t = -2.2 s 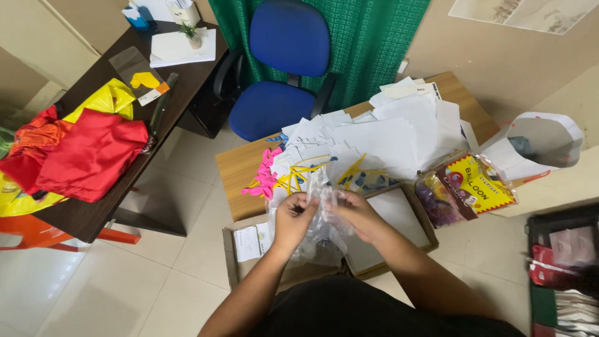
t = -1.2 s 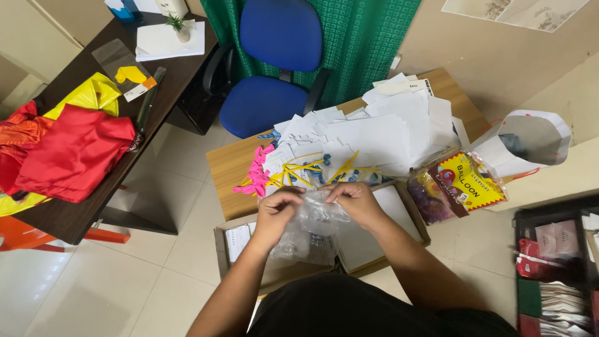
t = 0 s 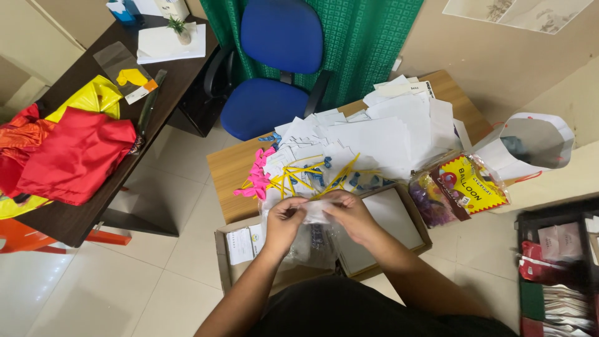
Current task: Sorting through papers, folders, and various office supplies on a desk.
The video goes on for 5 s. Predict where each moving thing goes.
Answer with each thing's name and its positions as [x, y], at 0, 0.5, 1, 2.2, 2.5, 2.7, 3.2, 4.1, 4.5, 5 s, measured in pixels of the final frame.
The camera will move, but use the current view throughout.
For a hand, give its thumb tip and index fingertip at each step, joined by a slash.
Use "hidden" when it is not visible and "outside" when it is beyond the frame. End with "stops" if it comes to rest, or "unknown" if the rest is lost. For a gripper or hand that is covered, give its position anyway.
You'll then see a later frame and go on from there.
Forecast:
clear plastic bag with blue print: [301, 242] [301, 242] [301, 242] [281, 226] [283, 209] [288, 208] [284, 223] [286, 226] [283, 241] [283, 241]
clear disposable plastic glove: [316, 211] [313, 212] [309, 209] [351, 199] [322, 202] [308, 211] hidden hidden hidden hidden
left hand: [305, 210]/[307, 202] [311, 217]/[310, 205] [304, 210]/[306, 204] [314, 227]/[310, 226] [299, 226]/[294, 224] [312, 234]/[308, 229] [307, 235]/[305, 231] [308, 247]/[307, 232] [306, 249]/[306, 236] [310, 213]/[302, 202]
right hand: [325, 206]/[324, 200] [326, 207]/[320, 201] [321, 211]/[317, 196] [362, 200]/[363, 195] [334, 200]/[334, 194] [312, 212]/[305, 205] [293, 229]/[278, 209] [324, 197]/[322, 185] [328, 177]/[330, 175] [341, 178]/[337, 175]

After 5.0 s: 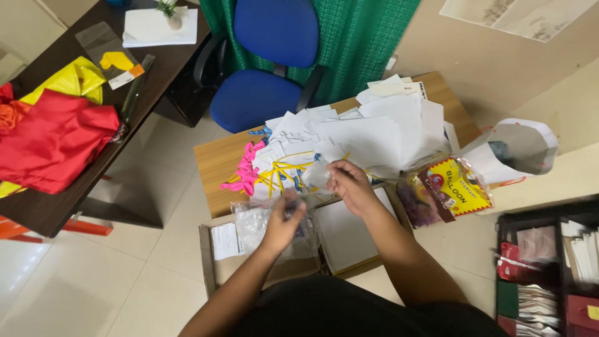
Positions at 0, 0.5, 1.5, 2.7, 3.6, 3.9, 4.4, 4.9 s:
clear disposable plastic glove: [318, 173] [314, 191] [298, 193] [306, 220] [296, 191] [293, 208] [286, 195] [291, 207]
left hand: [302, 206]/[294, 194] [306, 201]/[309, 203] [293, 211]/[277, 201] [295, 216]/[298, 201] [266, 202]/[271, 197] [255, 202]/[260, 194] [258, 195]/[253, 178] [269, 190]/[267, 174]
right hand: [334, 172]/[330, 169] [336, 185]/[321, 175] [336, 186]/[332, 187] [354, 177]/[301, 187] [324, 202]/[319, 202] [331, 200]/[329, 204] [340, 197]/[335, 192] [307, 212]/[306, 208]

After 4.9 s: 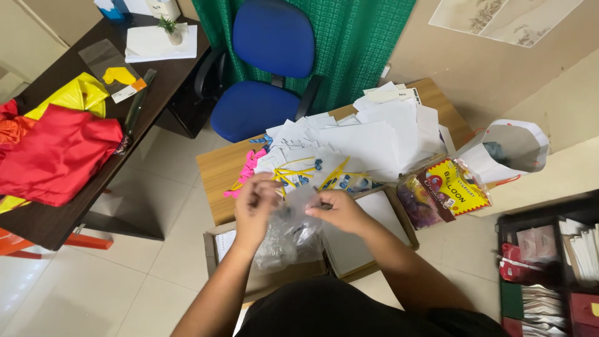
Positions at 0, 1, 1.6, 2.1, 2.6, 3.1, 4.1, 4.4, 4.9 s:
clear disposable plastic glove: [295, 208] [300, 195] [300, 209] [300, 205] [304, 209] [302, 199] [392, 210] [393, 220] [379, 219]
left hand: [273, 191]/[272, 176] [294, 200]/[294, 194] [282, 199]/[292, 194] [291, 199]/[285, 188] [296, 214]/[292, 188] [295, 202]/[294, 190] [377, 208]/[379, 202] [386, 216]/[388, 209] [367, 201]/[373, 198]
right hand: [310, 214]/[309, 209] [312, 199]/[309, 195] [319, 195]/[317, 195] [309, 201]/[309, 198] [318, 198]/[316, 200] [322, 195]/[316, 181] [426, 214]/[402, 201] [398, 220]/[398, 209] [396, 224]/[390, 219]

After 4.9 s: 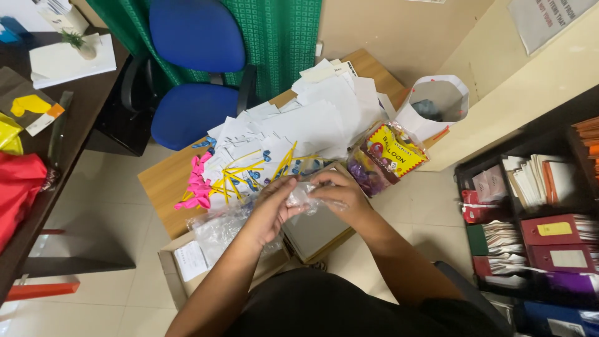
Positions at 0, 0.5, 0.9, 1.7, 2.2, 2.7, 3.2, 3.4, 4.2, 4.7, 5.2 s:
clear plastic bag with blue print: [229, 233] [229, 233] [229, 233] [221, 231] [210, 220] [204, 231] [213, 231] stops
clear disposable plastic glove: hidden hidden hidden hidden hidden hidden hidden hidden [317, 136] [290, 146] [270, 161]
left hand: [289, 182]/[298, 178] [284, 191]/[293, 185] [281, 195]/[278, 180] [252, 218]/[242, 193] [213, 233]/[214, 228] [228, 216]/[225, 208] [288, 193]/[285, 188] [303, 193]/[300, 191] [307, 177]/[307, 174] [287, 147]/[292, 150] [270, 166]/[265, 156]
right hand: [320, 198]/[311, 194] [307, 189]/[307, 181] [292, 188]/[294, 183] [293, 189]/[294, 185] [213, 216]/[210, 218] [245, 207]/[241, 192] [312, 186]/[311, 179] [303, 163]/[300, 152] [328, 129]/[329, 124] [302, 157]/[300, 150] [285, 157]/[289, 153]

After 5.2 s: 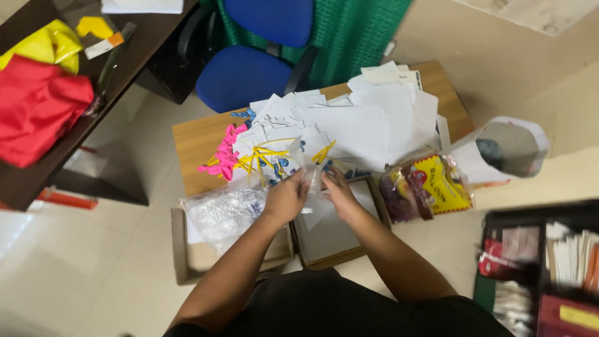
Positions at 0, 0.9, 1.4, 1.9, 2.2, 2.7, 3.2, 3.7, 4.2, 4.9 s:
clear disposable plastic glove: [308, 174] [309, 191] [328, 203] [323, 199] [322, 210] [319, 216] [316, 207] [321, 215] [325, 202] [323, 206]
left hand: [308, 184]/[305, 171] [303, 189]/[308, 193] [323, 202]/[324, 196] [317, 198]/[322, 193] [307, 205]/[310, 201] [292, 187]/[308, 185] [307, 194]/[303, 181] [319, 207]/[320, 197] [303, 191]/[313, 200] [311, 210]/[313, 195]
right hand: [324, 173]/[328, 167] [323, 190]/[330, 175] [334, 206]/[336, 189] [336, 198]/[326, 193] [337, 202]/[333, 200] [335, 213]/[331, 217] [345, 239]/[342, 185] [335, 201]/[333, 193] [334, 200]/[333, 189] [339, 206]/[337, 207]

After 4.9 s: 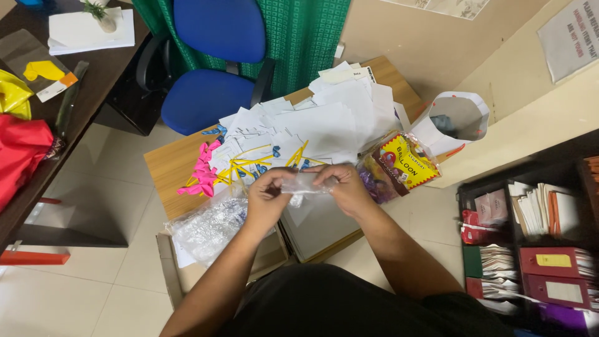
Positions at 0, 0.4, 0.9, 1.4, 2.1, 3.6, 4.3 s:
clear plastic bag with blue print: [212, 226] [212, 226] [212, 226] [212, 226] [212, 226] [174, 225] [181, 207]
clear disposable plastic glove: [303, 184] [307, 184] [304, 171] [306, 178] [318, 187] [205, 217] [207, 183]
left hand: [293, 190]/[292, 175] [298, 185]/[295, 172] [296, 182]/[286, 170] [298, 178]/[297, 171] [314, 186]/[310, 177] [208, 232]/[185, 226] [172, 222]/[164, 214]
right hand: [318, 183]/[316, 183] [317, 181]/[309, 168] [313, 171]/[310, 167] [314, 176]/[307, 168] [324, 186]/[319, 178] [210, 214]/[211, 211] [214, 174]/[213, 174]

